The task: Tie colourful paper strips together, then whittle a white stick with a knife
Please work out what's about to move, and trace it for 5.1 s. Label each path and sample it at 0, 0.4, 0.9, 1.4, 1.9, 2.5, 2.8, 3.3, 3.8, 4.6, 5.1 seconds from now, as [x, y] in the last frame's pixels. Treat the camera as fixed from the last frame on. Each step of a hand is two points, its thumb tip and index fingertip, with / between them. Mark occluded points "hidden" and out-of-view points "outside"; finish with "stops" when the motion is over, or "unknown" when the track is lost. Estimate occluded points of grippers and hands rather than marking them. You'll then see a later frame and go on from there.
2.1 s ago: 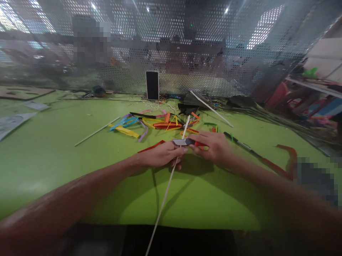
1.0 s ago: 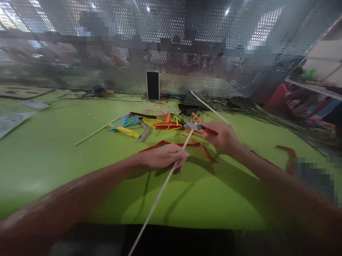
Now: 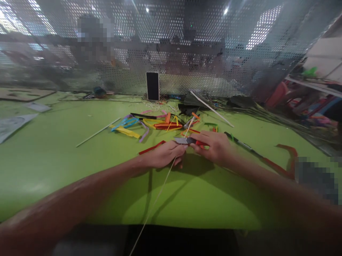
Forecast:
long thin white stick: [166, 181] [170, 181] [177, 181] [173, 181] [171, 181] [163, 182] [161, 182] [159, 182] stops
red utility knife: [195, 142] [199, 137] [199, 135] [196, 141] [198, 137] [195, 142] [195, 142] [201, 132] [201, 132] [195, 142] [196, 141]
right hand: [192, 144]/[188, 138] [196, 137]/[192, 132] [196, 138]/[192, 132] [193, 144]/[188, 137] [195, 140]/[190, 135] [192, 145]/[187, 139] [192, 145]/[187, 137] [198, 135]/[194, 128] [197, 135]/[193, 131] [193, 145]/[187, 138] [194, 143]/[188, 136]

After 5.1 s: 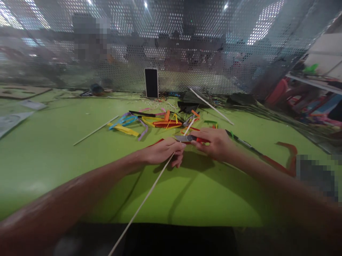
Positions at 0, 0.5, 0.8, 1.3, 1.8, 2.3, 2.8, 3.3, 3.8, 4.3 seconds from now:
long thin white stick: [157, 181] [163, 181] [165, 180] [168, 181] [167, 181] [175, 181] [182, 180] [176, 181] [171, 182] [168, 182]
red utility knife: [196, 139] [210, 120] [207, 125] [195, 140] [197, 137] [207, 123] [198, 136] [193, 142] [195, 140] [199, 134]
left hand: [187, 145]/[175, 160] [189, 149]/[176, 163] [188, 147]/[177, 161] [187, 147]/[178, 162] [188, 145]/[177, 162] [190, 149]/[180, 164] [190, 148]/[184, 165] [188, 149]/[181, 163] [189, 146]/[177, 164] [189, 146]/[176, 165]
right hand: [193, 141]/[188, 133] [206, 122]/[203, 119] [201, 127]/[198, 124] [193, 142]/[187, 135] [194, 140]/[190, 133] [203, 125]/[199, 123] [195, 139]/[190, 133] [192, 145]/[186, 138] [193, 143]/[187, 136] [196, 136]/[191, 131]

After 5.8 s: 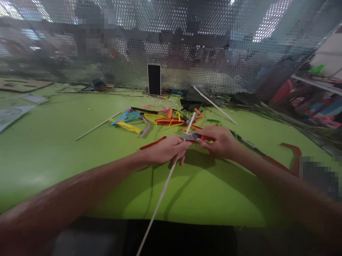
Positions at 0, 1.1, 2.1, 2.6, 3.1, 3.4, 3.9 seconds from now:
long thin white stick: [167, 181] hidden [153, 180] [150, 179] [145, 179] stops
red utility knife: [199, 137] [197, 139] [202, 132] [204, 130] [213, 120] [205, 128] [207, 127]
right hand: [196, 140]/[191, 133] [194, 142]/[189, 134] [199, 135]/[195, 129] [201, 132]/[197, 127] [208, 122]/[205, 119] [202, 130]/[197, 125] [205, 126]/[201, 122]

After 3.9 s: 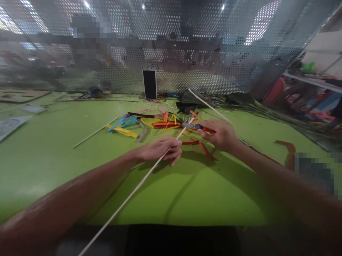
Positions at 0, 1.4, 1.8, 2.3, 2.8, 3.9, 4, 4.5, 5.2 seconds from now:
long thin white stick: [143, 181] [152, 183] [151, 186] [150, 188] [174, 185] [160, 190] [159, 187] [167, 187] [158, 188]
red utility knife: [202, 128] [218, 113] [207, 124] [200, 127] [194, 138] [210, 120] [209, 121] [195, 137] [196, 136]
left hand: [183, 142]/[168, 156] [186, 148]/[174, 165] [190, 154]/[175, 169] [186, 139]/[180, 150] [188, 139]/[183, 151] [192, 151]/[186, 159] [189, 146]/[185, 155] [188, 142]/[183, 149] [186, 143]/[181, 150]
right hand: [200, 128]/[196, 123] [212, 114]/[209, 113] [196, 131]/[197, 131] [194, 131]/[189, 123] [191, 141]/[184, 134] [203, 125]/[200, 119] [203, 124]/[199, 118] [193, 140]/[187, 133] [194, 139]/[187, 131]

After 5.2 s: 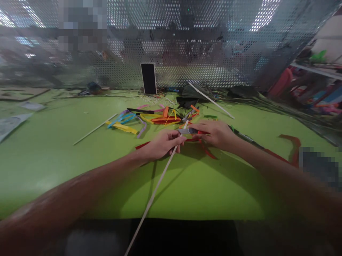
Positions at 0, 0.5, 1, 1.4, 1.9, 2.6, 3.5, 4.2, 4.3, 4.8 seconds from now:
long thin white stick: [159, 183] [152, 184] [168, 182] [169, 186] [168, 187] [163, 186] [164, 185] [169, 184] [169, 185] [167, 185]
red utility knife: [197, 132] [207, 121] [205, 121] [197, 131] [193, 133] [195, 133] [208, 115] [196, 132] stops
left hand: [187, 139]/[182, 146] [191, 147]/[186, 154] [190, 141]/[186, 147] [193, 139]/[187, 141] [192, 139]/[189, 143] [191, 140]/[189, 143] [193, 143]/[185, 149] [190, 138]/[188, 145] [189, 137]/[186, 145] [188, 137]/[183, 146]
right hand: [195, 134]/[188, 126] [202, 124]/[198, 120] [200, 124]/[193, 119] [193, 134]/[188, 128] [191, 136]/[186, 130] [192, 135]/[188, 129] [205, 116]/[202, 115] [192, 135]/[189, 129] stops

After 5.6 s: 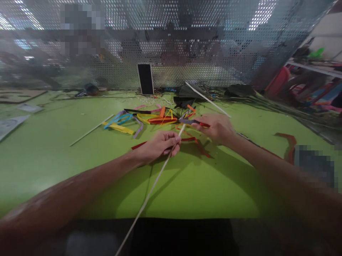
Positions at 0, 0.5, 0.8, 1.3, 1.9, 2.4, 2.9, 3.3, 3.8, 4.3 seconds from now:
long thin white stick: [155, 183] [160, 182] [158, 182] [158, 181] [159, 182] [162, 181] [161, 185] [160, 181] [158, 181] [156, 181]
red utility knife: [197, 123] [194, 129] [195, 128] [196, 127] [200, 124] [197, 127] [209, 112] [196, 128] [197, 127] [211, 110]
left hand: [185, 139]/[179, 146] [186, 138]/[180, 146] [185, 137]/[180, 145] [184, 136]/[179, 145] [186, 138]/[182, 147] [184, 137]/[180, 146] [189, 146]/[182, 154] [186, 137]/[181, 147] [184, 137]/[179, 146] [186, 139]/[180, 147]
right hand: [194, 123]/[193, 119] [190, 132]/[187, 127] [191, 131]/[187, 124] [192, 130]/[189, 122] [195, 126]/[191, 124] [193, 129]/[189, 124] [203, 115]/[201, 115] [192, 131]/[188, 126] [192, 130]/[189, 122] [206, 112]/[203, 112]

